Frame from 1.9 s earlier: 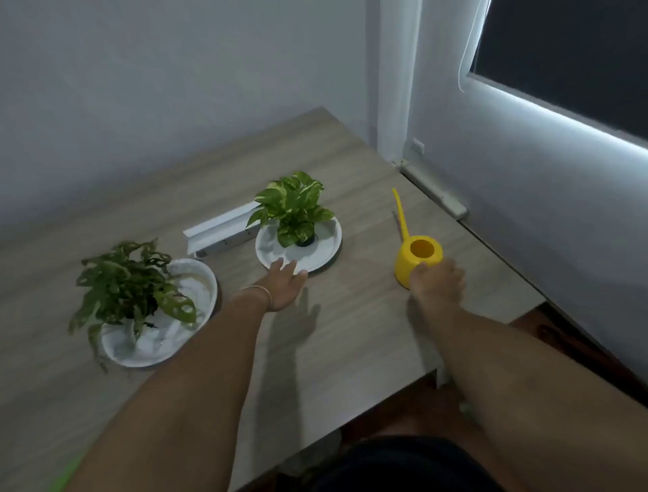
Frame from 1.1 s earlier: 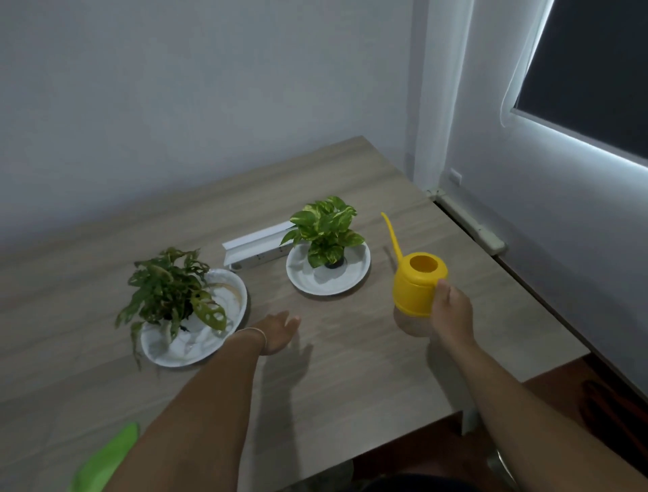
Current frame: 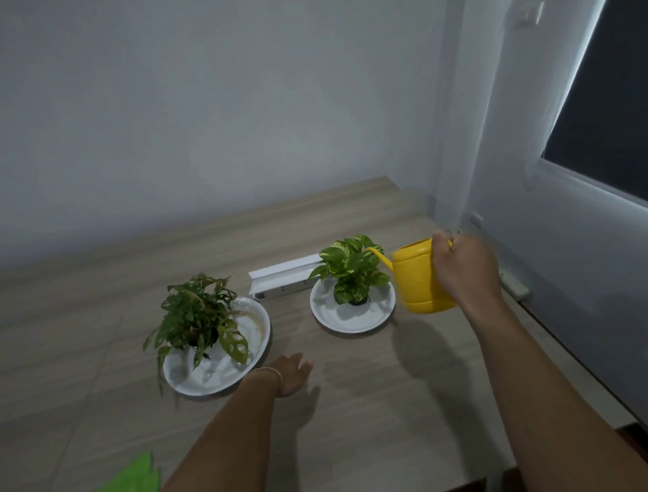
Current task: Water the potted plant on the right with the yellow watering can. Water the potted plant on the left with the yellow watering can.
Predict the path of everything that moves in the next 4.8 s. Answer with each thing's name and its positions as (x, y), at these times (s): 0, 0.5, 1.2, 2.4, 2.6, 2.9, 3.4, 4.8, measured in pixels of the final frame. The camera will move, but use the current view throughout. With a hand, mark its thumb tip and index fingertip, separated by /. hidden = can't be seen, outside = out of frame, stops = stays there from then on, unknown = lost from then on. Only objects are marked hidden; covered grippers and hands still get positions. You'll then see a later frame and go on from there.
yellow watering can: (420, 276) (405, 259) (391, 289) (387, 296) (399, 306) (414, 300) (391, 291) (219, 319)
left hand: (311, 360)/(298, 352) (296, 361)/(288, 360) (289, 363)/(282, 375) (300, 352)/(291, 324) (300, 356)/(292, 327) (298, 357)/(289, 329) (275, 361)/(266, 329) (171, 408)/(167, 377)
right hand: (443, 228)/(444, 260) (425, 211)/(427, 241) (413, 241)/(412, 270) (414, 248)/(409, 282) (427, 257)/(423, 291) (445, 254)/(438, 294) (420, 254)/(415, 281) (216, 262)/(231, 292)

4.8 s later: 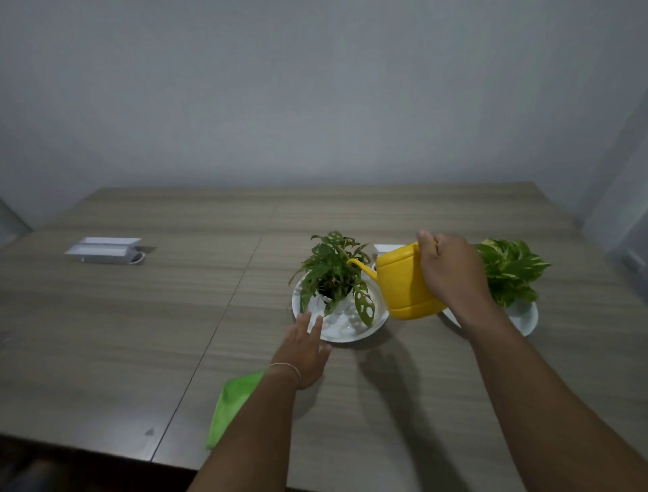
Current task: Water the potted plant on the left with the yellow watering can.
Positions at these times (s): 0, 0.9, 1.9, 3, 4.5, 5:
yellow watering can: (405, 281) (388, 267) (399, 268) (401, 275) (400, 279) (396, 267)
right hand: (425, 227)/(427, 260) (405, 216)/(407, 252) (420, 221)/(419, 253) (424, 231)/(424, 263) (422, 233)/(425, 269) (417, 221)/(420, 257)

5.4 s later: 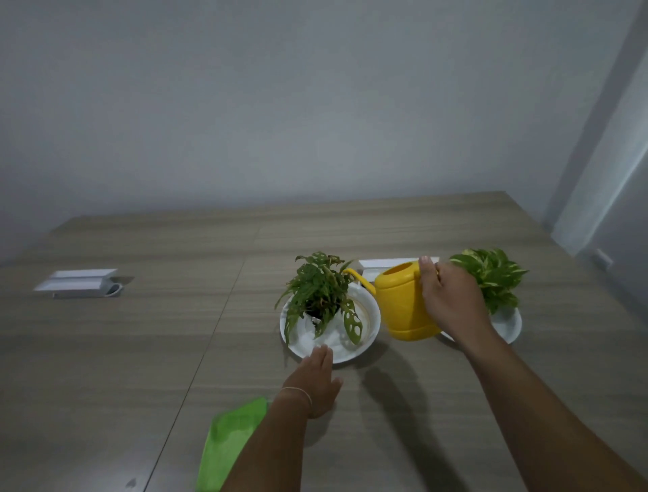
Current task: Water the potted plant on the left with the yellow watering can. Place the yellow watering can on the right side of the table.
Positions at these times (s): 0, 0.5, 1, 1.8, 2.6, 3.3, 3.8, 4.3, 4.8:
yellow watering can: (405, 301) (384, 311) (386, 290) (500, 343) (574, 359) stops
left hand: (338, 376)/(326, 346) (335, 381)/(322, 351) (329, 391)/(317, 360) (402, 393)/(393, 360) (537, 395)/(523, 359) (559, 384)/(539, 349) (546, 392)/(525, 357) (508, 362)/(471, 328) (320, 381)/(287, 359)
right hand: (427, 253)/(427, 287) (405, 264)/(409, 301) (421, 257)/(413, 288) (569, 360)/(545, 376) outside/(626, 381) outside/(628, 381) (646, 368)/outside (518, 359)/(545, 329) (355, 380)/(372, 338)

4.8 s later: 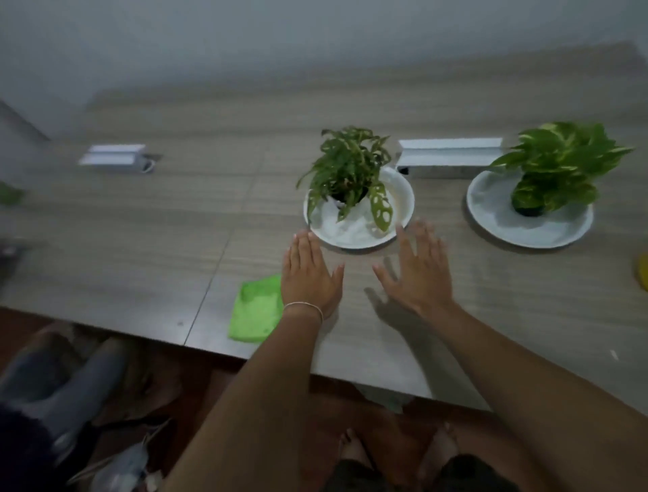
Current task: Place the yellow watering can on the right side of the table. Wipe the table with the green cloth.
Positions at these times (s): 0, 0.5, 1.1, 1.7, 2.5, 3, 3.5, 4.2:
green cloth: (257, 308) (257, 308) (272, 302) (273, 258) (285, 268) (325, 297) (318, 282) (305, 291)
left hand: (339, 261)/(307, 237) (226, 288)/(197, 270) (247, 293)/(225, 281) (245, 286)/(226, 276) (237, 288)/(230, 276) (250, 290)/(246, 271) (249, 292)/(247, 274) (249, 291)/(245, 277)
right hand: (377, 264)/(402, 225) (248, 295)/(264, 261) (251, 307)/(257, 284) (251, 260)/(264, 240) (264, 274)/(274, 251) (302, 298)/(319, 273) (293, 280)/(315, 257) (280, 294)/(301, 268)

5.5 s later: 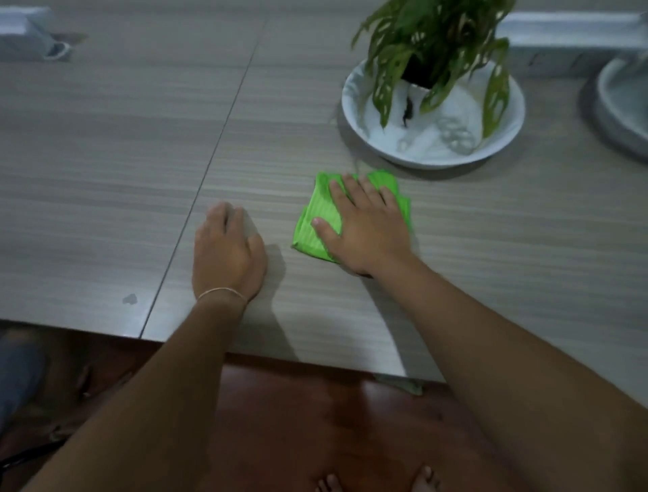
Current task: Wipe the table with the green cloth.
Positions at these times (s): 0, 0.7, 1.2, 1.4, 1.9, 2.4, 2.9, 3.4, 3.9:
green cloth: (353, 217) (565, 232) (564, 159) (550, 135) (542, 165) (486, 244) (313, 201) (271, 121) (313, 181)
left hand: (252, 233)/(235, 211) (452, 260)/(433, 218) (496, 248)/(487, 207) (497, 250)/(487, 207) (497, 251)/(480, 205) (375, 250)/(364, 219) (244, 224)/(232, 203) (249, 230)/(230, 204) (236, 218)/(233, 205)
right hand: (319, 219)/(337, 181) (527, 224)/(550, 196) (533, 149)/(554, 124) (519, 125)/(538, 101) (514, 157)/(534, 137) (447, 236)/(479, 211) (276, 209)/(295, 173) (235, 123)/(255, 95) (277, 183)/(300, 153)

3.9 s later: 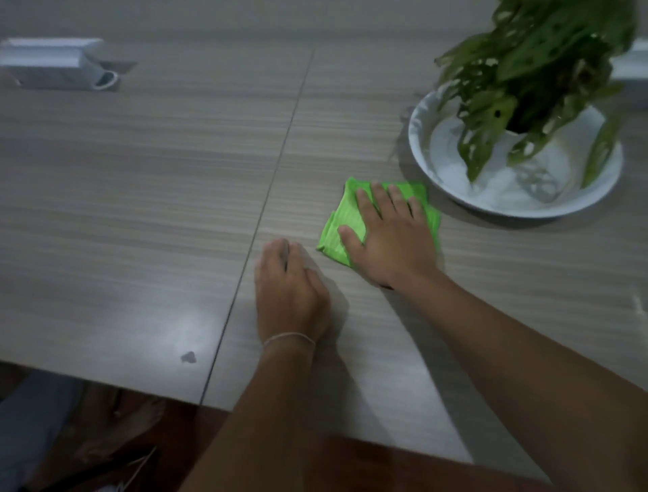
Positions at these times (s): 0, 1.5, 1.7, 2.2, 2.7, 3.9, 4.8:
green cloth: (381, 224) outside outside (647, 183) outside outside outside
left hand: (304, 268)/(295, 249) (616, 315)/(602, 271) (614, 317)/(600, 271) (619, 320)/(606, 274) (625, 319)/(600, 273) outside outside
right hand: (344, 228)/(364, 193) outside (635, 241)/(641, 206) (612, 175)/(623, 149) outside outside outside

